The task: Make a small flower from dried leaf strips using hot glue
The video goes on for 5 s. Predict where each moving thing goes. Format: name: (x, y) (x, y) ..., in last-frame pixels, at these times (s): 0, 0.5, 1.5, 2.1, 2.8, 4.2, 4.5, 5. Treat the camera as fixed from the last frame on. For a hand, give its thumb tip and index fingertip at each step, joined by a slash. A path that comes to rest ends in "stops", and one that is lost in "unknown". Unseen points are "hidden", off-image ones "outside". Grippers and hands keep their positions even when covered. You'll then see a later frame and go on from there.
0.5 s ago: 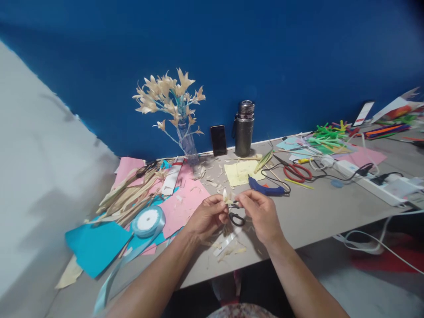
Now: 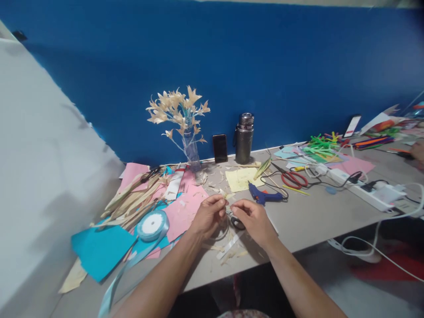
small dried-leaf flower: (224, 197) (232, 200) (232, 201) (225, 196) (215, 190) (205, 185) (204, 183) (199, 183)
left hand: (226, 202)/(222, 202) (231, 208)/(229, 206) (233, 207)/(231, 208) (228, 202)/(225, 202) (218, 195)/(212, 199) (206, 188)/(203, 193) (206, 188)/(203, 193) (203, 188)/(200, 192)
right hand: (233, 210)/(231, 213) (240, 196)/(238, 199) (233, 201)/(236, 207) (235, 199)/(233, 202) (250, 206)/(249, 212) (227, 168)/(230, 169) (231, 163)/(232, 166) (220, 171)/(222, 169)

